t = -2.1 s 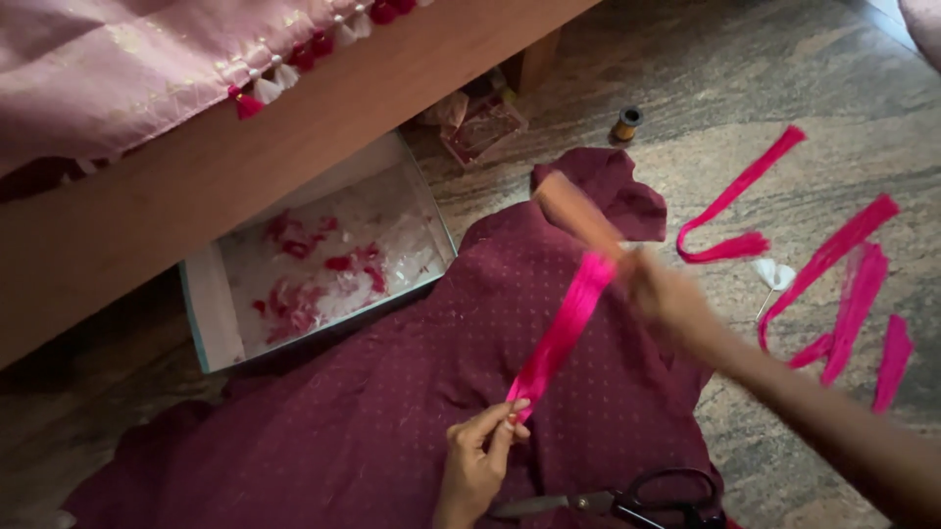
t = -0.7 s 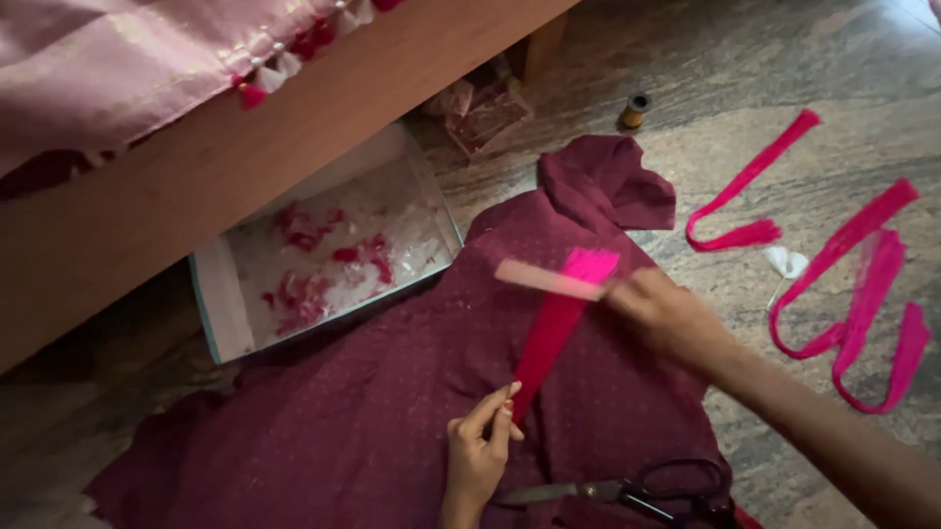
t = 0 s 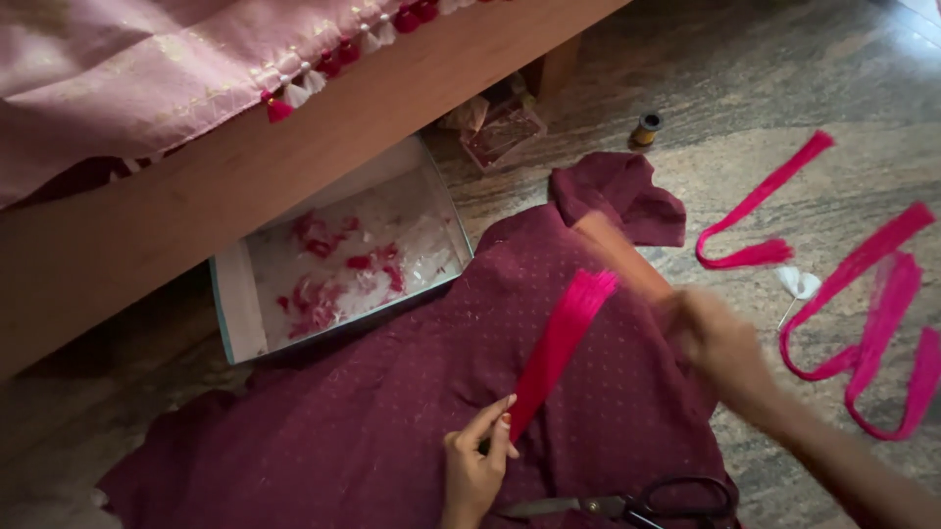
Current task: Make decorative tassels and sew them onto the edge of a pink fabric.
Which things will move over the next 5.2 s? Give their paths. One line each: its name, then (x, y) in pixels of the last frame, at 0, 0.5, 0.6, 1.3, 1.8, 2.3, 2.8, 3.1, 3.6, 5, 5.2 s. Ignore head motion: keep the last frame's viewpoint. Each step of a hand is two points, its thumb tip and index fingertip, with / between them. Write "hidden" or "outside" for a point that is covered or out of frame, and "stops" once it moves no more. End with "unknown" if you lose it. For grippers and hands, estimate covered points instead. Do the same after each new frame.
peach plastic comb: (629, 264) (666, 278) (666, 298) hidden hidden hidden hidden hidden hidden hidden hidden
bright pink thread bundle: (556, 347) (548, 355) (548, 348) (534, 332) (469, 351) (454, 331) (430, 216) (485, 248) (365, 206) (360, 214) (376, 221)
sewing needle: hidden hidden hidden (532, 227) (461, 208) (426, 184) (408, 37) hidden hidden (303, 96) hidden
left hand: (506, 415)/(511, 394) (500, 419)/(506, 401) (500, 416)/(507, 400) (504, 308)/(519, 280) (458, 307)/(468, 300) (434, 292)/(446, 288) (485, 354)/(485, 353) (379, 218)/(372, 212) (295, 133)/(303, 133) stops
right hand: (677, 324)/(670, 311) (688, 307)/(692, 298) (685, 315)/(695, 310) (528, 270)/(514, 265) (470, 239)/(455, 247) (439, 223)/(426, 239) (402, 25)/(389, 42) (414, 154)/(391, 148) (352, 156)/(345, 152) (329, 151)/(309, 104) (343, 163)/(340, 140)

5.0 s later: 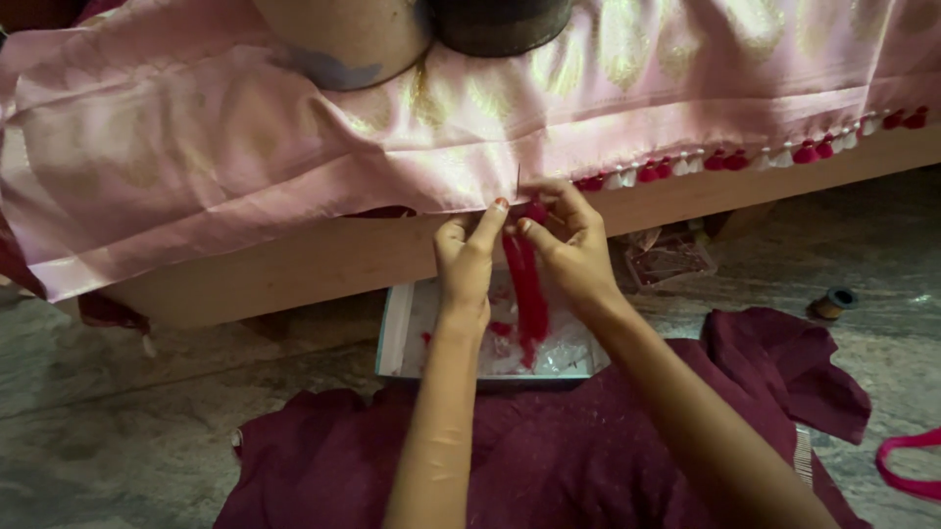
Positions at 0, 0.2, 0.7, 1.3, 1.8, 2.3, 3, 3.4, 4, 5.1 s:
bright pink thread bundle: (526, 282) (534, 290) (543, 294) (545, 289) (519, 282) (539, 267) (545, 274) (539, 258) (539, 274) (555, 278)
left hand: (500, 208)/(506, 206) (501, 205)/(507, 207) (508, 207)/(513, 203) (506, 209)/(506, 197) (507, 208)/(514, 209) (520, 218)/(507, 210) (531, 204)/(551, 194) stops
right hand: (521, 228)/(519, 190) (526, 239)/(528, 220) (534, 237)/(529, 223) (536, 236)/(531, 224) (538, 217)/(557, 185) (536, 198)/(527, 199) (545, 170)/(539, 163) (548, 162)/(541, 157) (547, 156)/(542, 153) (552, 149)/(547, 149)

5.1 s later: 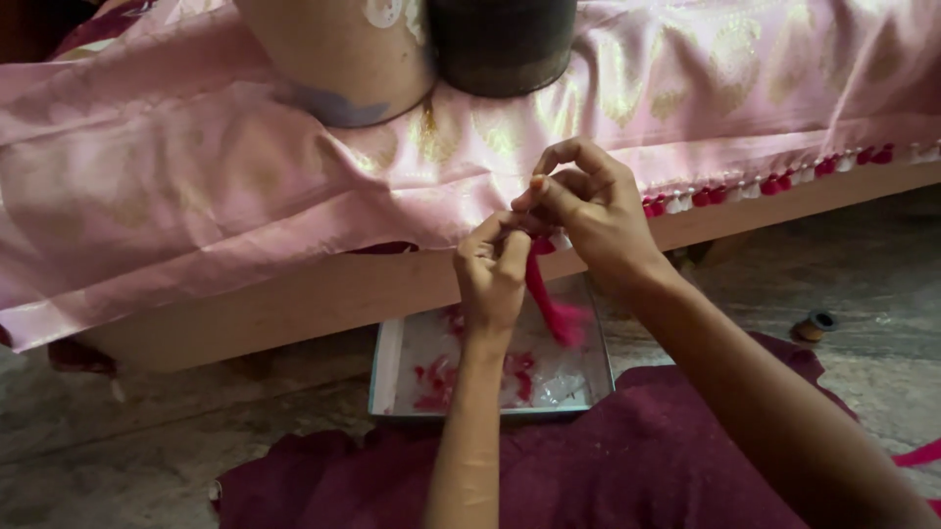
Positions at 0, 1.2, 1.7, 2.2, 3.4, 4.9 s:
bright pink thread bundle: (547, 298) (554, 137) (559, 132) (609, 274) (522, 311) (505, 304)
left hand: (518, 233)/(538, 223) (519, 236)/(553, 225) (537, 236)/(555, 226) (520, 243)/(510, 230) (495, 266)/(501, 258) (493, 249)/(503, 249)

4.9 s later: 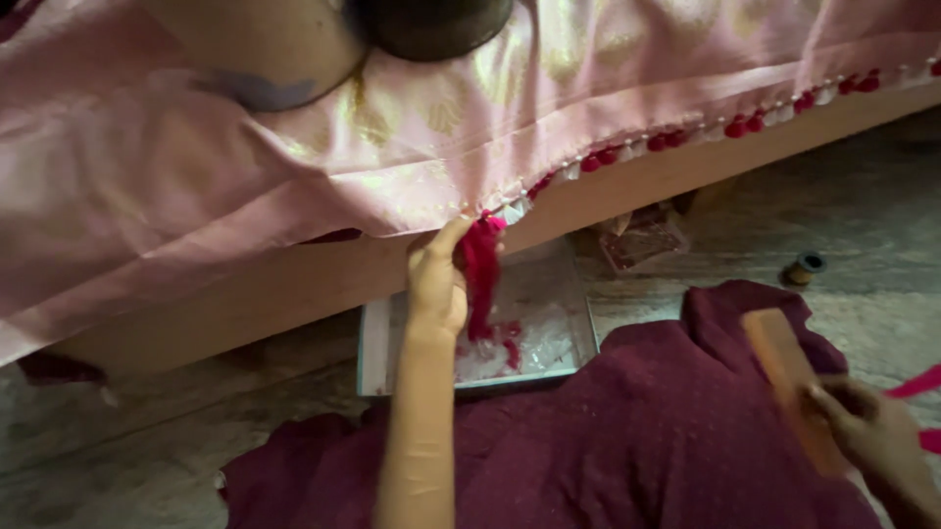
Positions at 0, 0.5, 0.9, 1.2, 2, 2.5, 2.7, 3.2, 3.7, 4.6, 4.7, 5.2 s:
peach plastic comb: (794, 388) (723, 427) (711, 432) (574, 276) (563, 248) (605, 250) (596, 256) (660, 487) (654, 495) hidden hidden hidden
bright pink thread bundle: (479, 275) (482, 272) (478, 267) (487, 261) (493, 270) (490, 270) (495, 274) (494, 271) (491, 302) (488, 295) (490, 287) (490, 284)
left hand: (461, 218)/(473, 216) (461, 212)/(472, 211) (462, 211)/(477, 214) (468, 214)/(482, 213) (470, 211)/(483, 212) (480, 222)/(483, 212) (478, 222)/(483, 214) (486, 226)/(502, 229) (478, 244)/(486, 246) (475, 229)/(483, 230) (475, 229)/(481, 230) (483, 240)/(485, 235)
right hand: (817, 396)/(833, 398) (730, 407)/(728, 373) (739, 397)/(706, 387) (622, 281)/(590, 272) (604, 240)/(592, 229) (594, 240)/(562, 222) (599, 249)/(561, 230) (628, 419)/(608, 415) (470, 227)/(460, 233) (493, 258)/(476, 248) (508, 242)/(497, 223) (349, 129)/(349, 113)

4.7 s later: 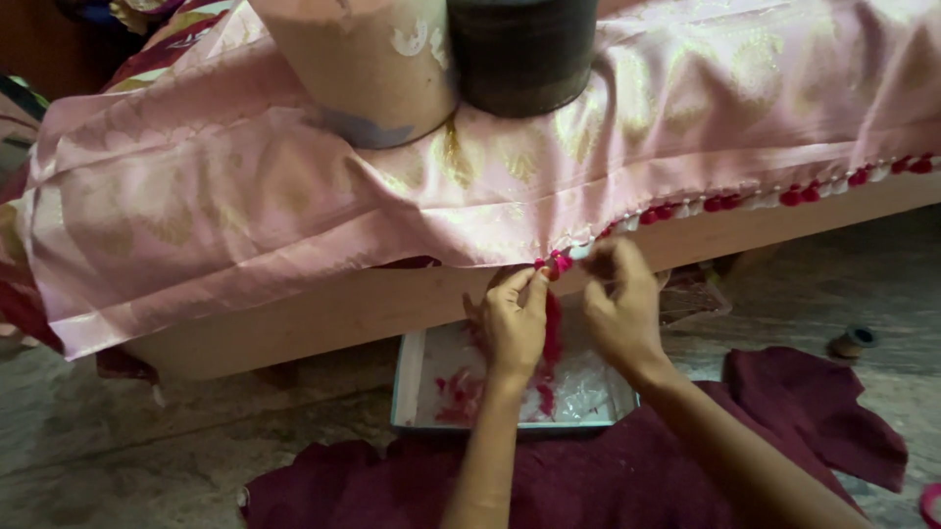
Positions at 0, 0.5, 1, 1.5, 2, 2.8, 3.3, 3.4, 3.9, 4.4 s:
thin gold thread strand: hidden hidden hidden hidden hidden (479, 167) (481, 168) (481, 169) (493, 187) hidden
right hand: (573, 286)/(563, 267) (450, 172)/(453, 159) (455, 173)/(460, 167) (502, 171)/(505, 173) (479, 173)/(477, 168) (493, 169)/(478, 176) (490, 172)/(480, 175) (492, 172)/(481, 173) (507, 186)/(501, 187) (517, 217)/(511, 203)

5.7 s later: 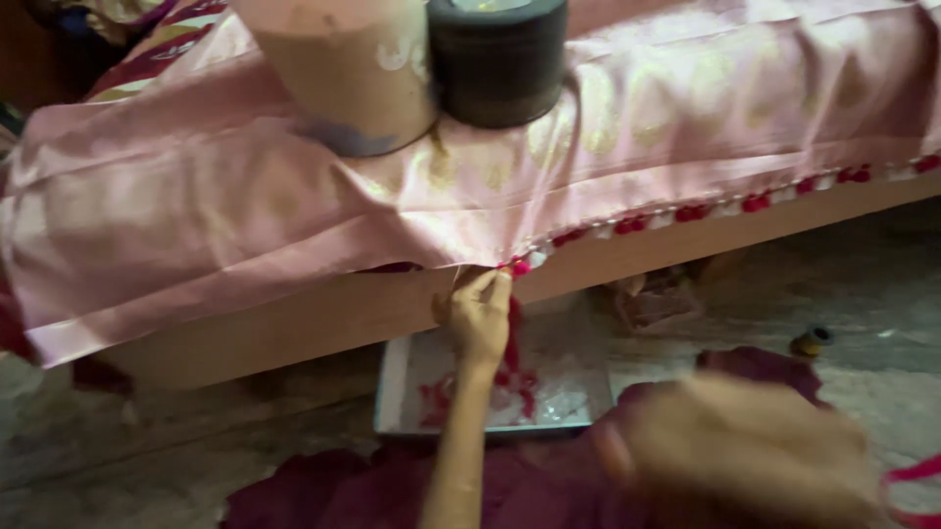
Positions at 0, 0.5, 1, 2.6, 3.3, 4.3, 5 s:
bright pink thread bundle: (512, 326) (516, 329) (523, 334) (526, 336) (524, 346) hidden (539, 350)
left hand: (503, 274)/(507, 278) (506, 279)/(505, 280) (512, 282)/(510, 284) (517, 283)/(514, 282) (517, 297)/(523, 294) (522, 305)/(524, 297) (523, 309)/(535, 310)

